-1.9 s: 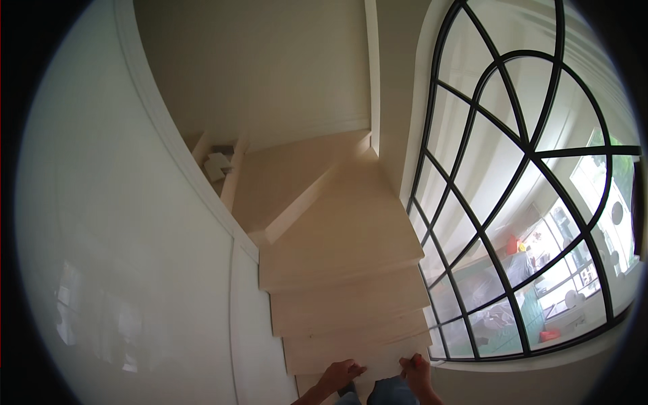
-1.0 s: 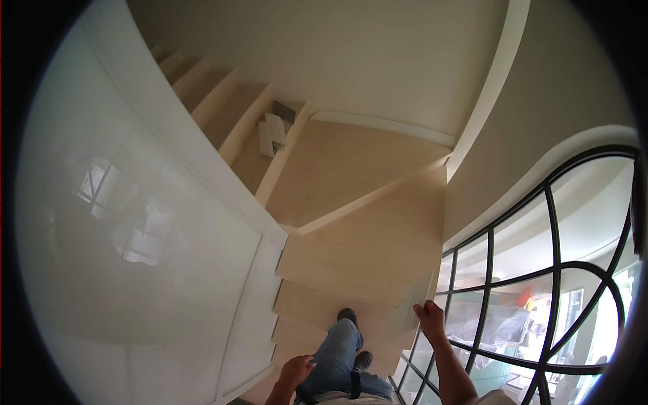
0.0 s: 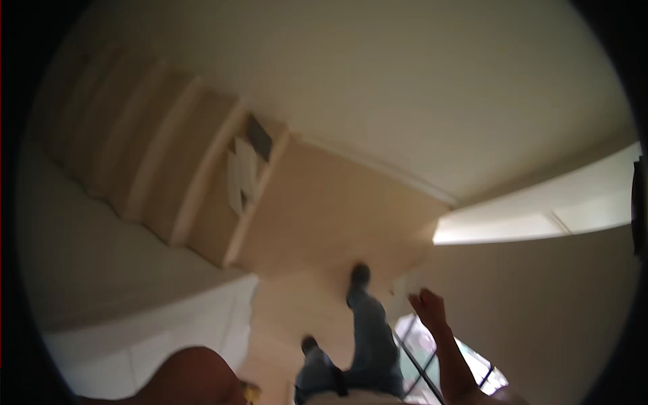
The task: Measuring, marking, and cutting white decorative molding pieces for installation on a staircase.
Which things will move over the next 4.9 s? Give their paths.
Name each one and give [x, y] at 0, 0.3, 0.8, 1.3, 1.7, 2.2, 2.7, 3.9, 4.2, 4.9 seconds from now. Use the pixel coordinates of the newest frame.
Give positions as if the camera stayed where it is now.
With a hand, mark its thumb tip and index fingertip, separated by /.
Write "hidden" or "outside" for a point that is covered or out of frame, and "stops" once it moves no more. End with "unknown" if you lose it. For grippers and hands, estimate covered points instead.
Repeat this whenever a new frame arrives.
short notched white molding piece with gray back: [404, 288] [392, 263] [375, 230] [315, 165] [303, 148] [301, 142] [303, 144] [306, 136] stops
red pencil: hidden hidden hidden [326, 168] [312, 150] [311, 147] [317, 180] [304, 184] stops

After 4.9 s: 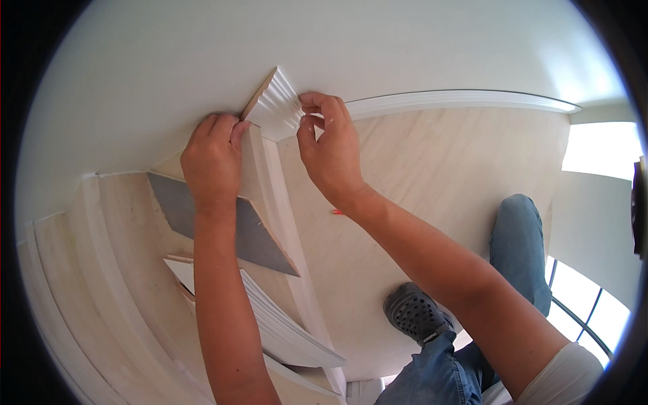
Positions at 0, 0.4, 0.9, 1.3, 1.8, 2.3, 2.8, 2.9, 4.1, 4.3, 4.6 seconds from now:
short notched white molding piece with gray back: [273, 106] [274, 106] [274, 108] [280, 111] [272, 113] [269, 110] [266, 113] [267, 113] [262, 156] [292, 208] [318, 242]
left hand: [243, 121]/[234, 124] [230, 134]/[234, 120] [255, 110]/[240, 124] [287, 76]/[238, 132] [270, 89]/[224, 140] [271, 90]/[229, 143] [266, 93]/[230, 141] [266, 93]/[230, 141] [228, 171]/[242, 151] [256, 210]/[267, 189] [285, 252]/[299, 232]
right hand: [305, 122]/[305, 102] [306, 128]/[304, 102] [310, 130]/[302, 102] [315, 129]/[299, 102] [314, 135]/[293, 113] [273, 157]/[259, 140] [293, 154]/[283, 133] [299, 151]/[288, 130] [308, 162]/[293, 150] [309, 177]/[281, 172] [272, 159]/[245, 138]

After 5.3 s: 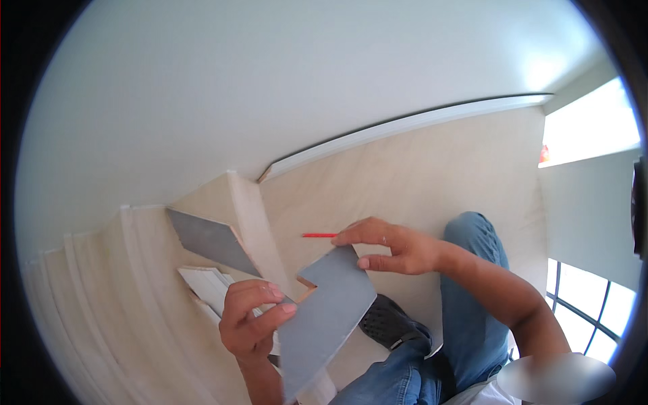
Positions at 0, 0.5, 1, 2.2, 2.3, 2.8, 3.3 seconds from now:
short notched white molding piece with gray back: [324, 312] [439, 256] [560, 212] [531, 402] outside outside outside
left hand: [292, 314]/[290, 306] [431, 243]/[428, 222] [567, 214]/[562, 201] [536, 401]/[534, 402] outside outside outside
right hand: [362, 268]/[338, 243] [478, 291]/[467, 257] [557, 342]/[566, 332] outside/[450, 400] outside/[446, 403] outside outside

